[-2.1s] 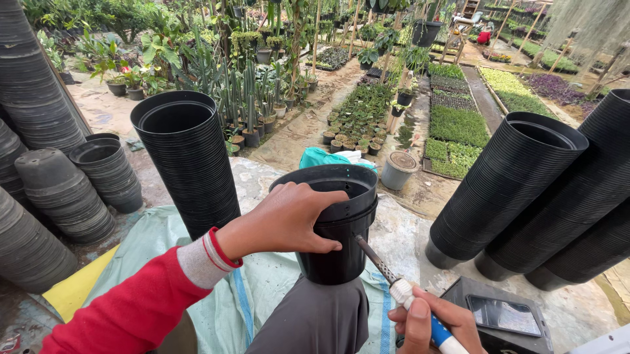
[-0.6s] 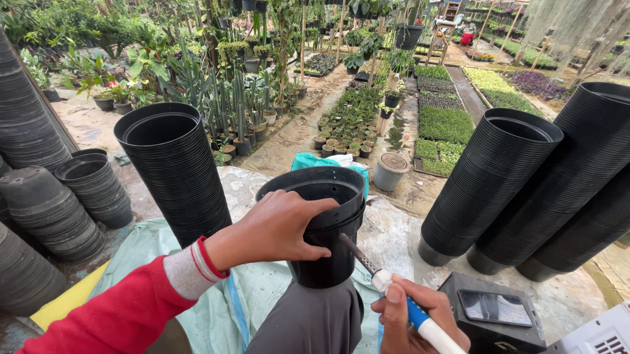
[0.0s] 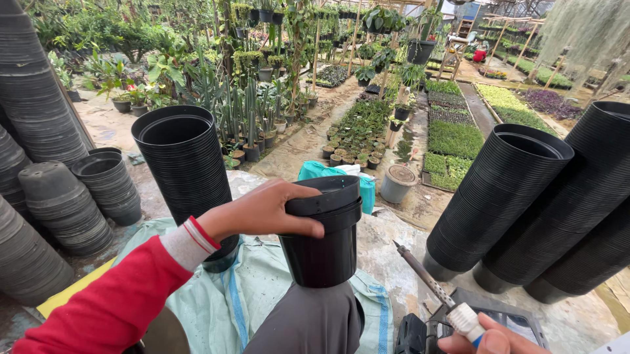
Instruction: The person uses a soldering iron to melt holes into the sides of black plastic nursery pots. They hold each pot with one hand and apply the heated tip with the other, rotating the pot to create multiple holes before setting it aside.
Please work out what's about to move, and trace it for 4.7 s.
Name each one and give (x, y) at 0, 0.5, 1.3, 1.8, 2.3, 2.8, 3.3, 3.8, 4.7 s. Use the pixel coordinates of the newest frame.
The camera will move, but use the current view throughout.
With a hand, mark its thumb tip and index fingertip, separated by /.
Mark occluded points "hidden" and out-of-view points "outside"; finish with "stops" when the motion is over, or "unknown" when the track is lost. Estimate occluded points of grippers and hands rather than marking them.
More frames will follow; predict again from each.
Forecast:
soldering iron with white and blue handle: (463, 318) (453, 316) (392, 282) (386, 273) (386, 275) (392, 277) (414, 294) (471, 295) (499, 295)
dull black pot with rim holes: (323, 195) (286, 207) (321, 197) (322, 197) (319, 196) (323, 196) (327, 194) (264, 136) (226, 121)
glossy black plastic pot: (321, 248) (308, 251) (321, 249) (322, 246) (322, 247) (327, 248) (333, 249) (290, 164) (163, 122)
left hand: (314, 236)/(320, 210) (314, 208)/(308, 204) (319, 242)/(323, 212) (323, 245)/(330, 215) (324, 247)/(330, 214) (328, 255)/(333, 214) (316, 248)/(323, 217) (267, 184)/(249, 175) (253, 163)/(236, 160)
right hand: (494, 321)/(482, 317) (481, 324)/(477, 321) (409, 286)/(409, 285) (400, 276)/(402, 276) (401, 277)/(401, 278) (405, 276)/(409, 277) (430, 292)/(422, 288) (498, 294)/(489, 294) (530, 291)/(523, 290)

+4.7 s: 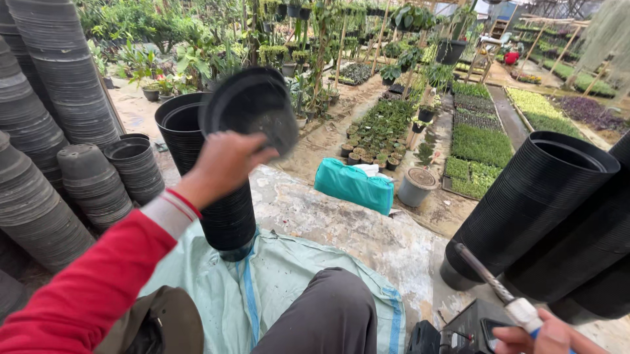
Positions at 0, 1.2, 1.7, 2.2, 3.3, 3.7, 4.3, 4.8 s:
soldering iron with white and blue handle: (522, 313) (524, 334) (521, 334) (519, 330) hidden hidden (419, 322) (420, 321)
dull black pot with rim holes: (250, 114) (340, 285) (332, 280) (334, 215) (352, 207) (345, 203) (339, 202) (339, 202)
glossy black plastic pot: hidden (349, 312) (344, 307) (353, 242) (354, 270) (349, 270) (344, 267) (344, 268)
left hand: (273, 157)/(257, 153) (342, 328)/(340, 314) (340, 305)/(338, 290) (333, 237)/(325, 231) (351, 271)/(365, 225) (347, 269)/(368, 219) (343, 268)/(380, 205) (343, 269)/(382, 207)
right hand: (557, 311)/(549, 309) (547, 335)/(541, 339) (544, 337)/(539, 340) (541, 334)/(538, 338) unknown

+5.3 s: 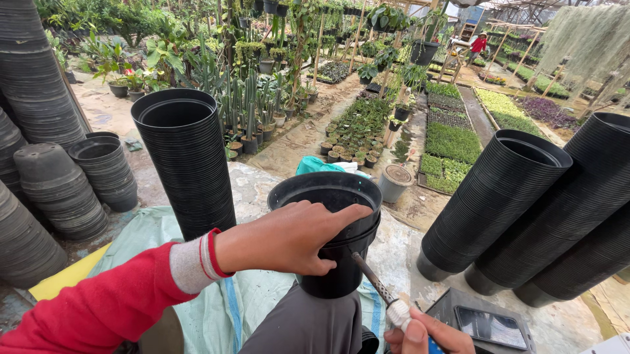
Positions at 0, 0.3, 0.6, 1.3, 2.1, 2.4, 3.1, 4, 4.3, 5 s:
soldering iron with white and blue handle: (399, 314) (394, 307) (392, 304) (458, 331) (426, 313) (408, 305) (405, 304) (402, 301) (433, 303) (438, 308)
glossy black plastic pot: (332, 266) (329, 266) (329, 268) (326, 253) (332, 259) (334, 261) (334, 261) (336, 263) (331, 251) (319, 249)
left hand: (331, 268)/(367, 207) (331, 269)/(364, 206) (332, 270)/(365, 207) (334, 226)/(318, 211) (338, 255)/(333, 231) (327, 257)/(322, 236) (326, 258)/(317, 237) (326, 263)/(312, 239) (313, 250)/(321, 230) (324, 228)/(324, 222)
right hand: (417, 317)/(415, 311) (407, 311)/(404, 304) (401, 305)/(402, 300) (467, 328)/(458, 327) (448, 319)/(447, 312) (431, 307)/(433, 308) (429, 307)/(429, 308) (420, 305)/(421, 308) (447, 304)/(440, 301) (459, 313)/(460, 312)

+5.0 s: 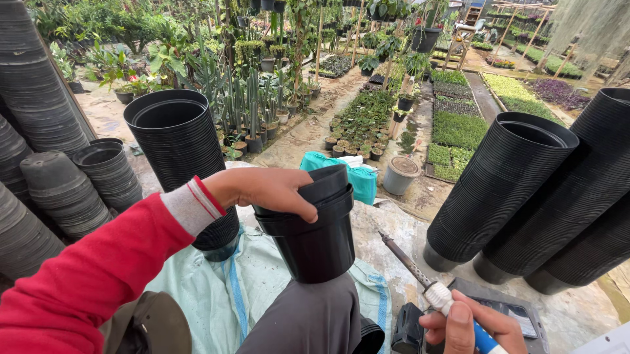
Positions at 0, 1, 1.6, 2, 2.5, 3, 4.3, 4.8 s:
soldering iron with white and blue handle: (439, 297) (427, 298) (410, 296) (411, 294) (412, 295) (402, 288) (507, 304) (514, 297)
dull black pot with rim holes: (310, 190) (325, 192) (329, 195) (331, 195) (333, 196) (327, 196) (136, 37) (136, 34)
glossy black plastic pot: (313, 242) (325, 248) (332, 254) (333, 256) (335, 257) (332, 257) (189, 108) (189, 108)
left hand: (316, 220)/(318, 215) (285, 246)/(295, 222) (321, 251)/(323, 223) (325, 253)/(328, 223) (327, 257)/(330, 224) (325, 257)/(328, 231) (200, 87)/(180, 84) (195, 75)/(182, 77)
right hand: (460, 302)/(463, 300) (445, 297)/(440, 297) (430, 294)/(431, 297) (433, 293)/(433, 296) (434, 296)/(436, 299) (419, 286)/(423, 290) (535, 306)/(521, 300) (545, 279)/(538, 285)

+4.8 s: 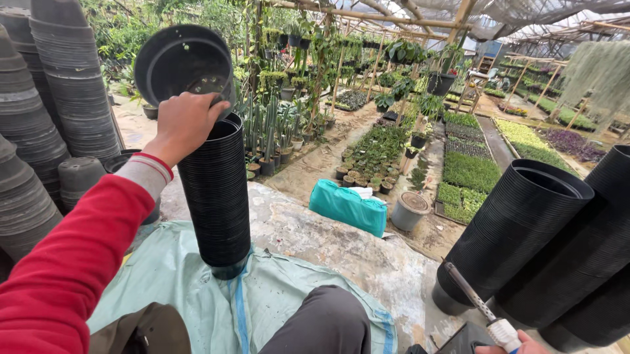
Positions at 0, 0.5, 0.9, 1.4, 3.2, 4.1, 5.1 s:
soldering iron with white and blue handle: (503, 333) outside outside outside hidden outside (461, 337)
dull black pot with rim holes: (184, 69) (383, 283) (371, 272) (350, 274) stops
glossy black plastic pot: outside outside outside outside hidden (388, 259) (310, 245)
left hand: (228, 105)/(217, 106) (372, 290)/(355, 285) (365, 311)/(367, 304) (357, 305)/(362, 291) outside (364, 235)/(362, 243) (278, 198)/(272, 221)
right hand: (531, 317)/(527, 324) outside outside outside unknown

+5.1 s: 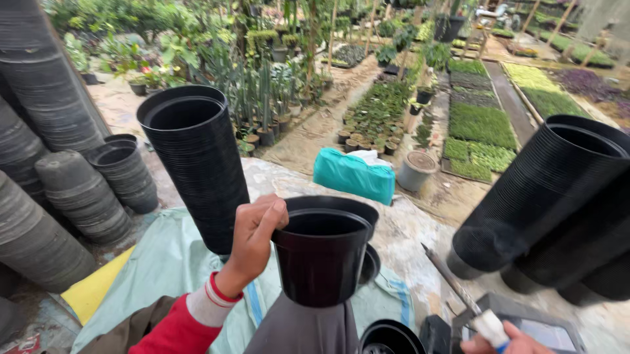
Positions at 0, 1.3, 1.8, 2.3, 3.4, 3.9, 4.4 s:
soldering iron with white and blue handle: (489, 326) outside outside outside hidden hidden hidden
dull black pot with rim holes: (368, 264) (368, 264) (368, 264) (371, 242) (368, 205) (311, 188) (338, 208)
glossy black plastic pot: (321, 252) (413, 271) (412, 283) (412, 283) (372, 238) (326, 245) (354, 273)
left hand: (278, 201)/(274, 227) (417, 298)/(397, 294) (389, 302)/(389, 289) (352, 273)/(361, 270) (355, 234)/(349, 207) (304, 235)/(294, 189) (348, 263)/(323, 221)
right hand: (516, 320)/(521, 318) outside outside outside unknown

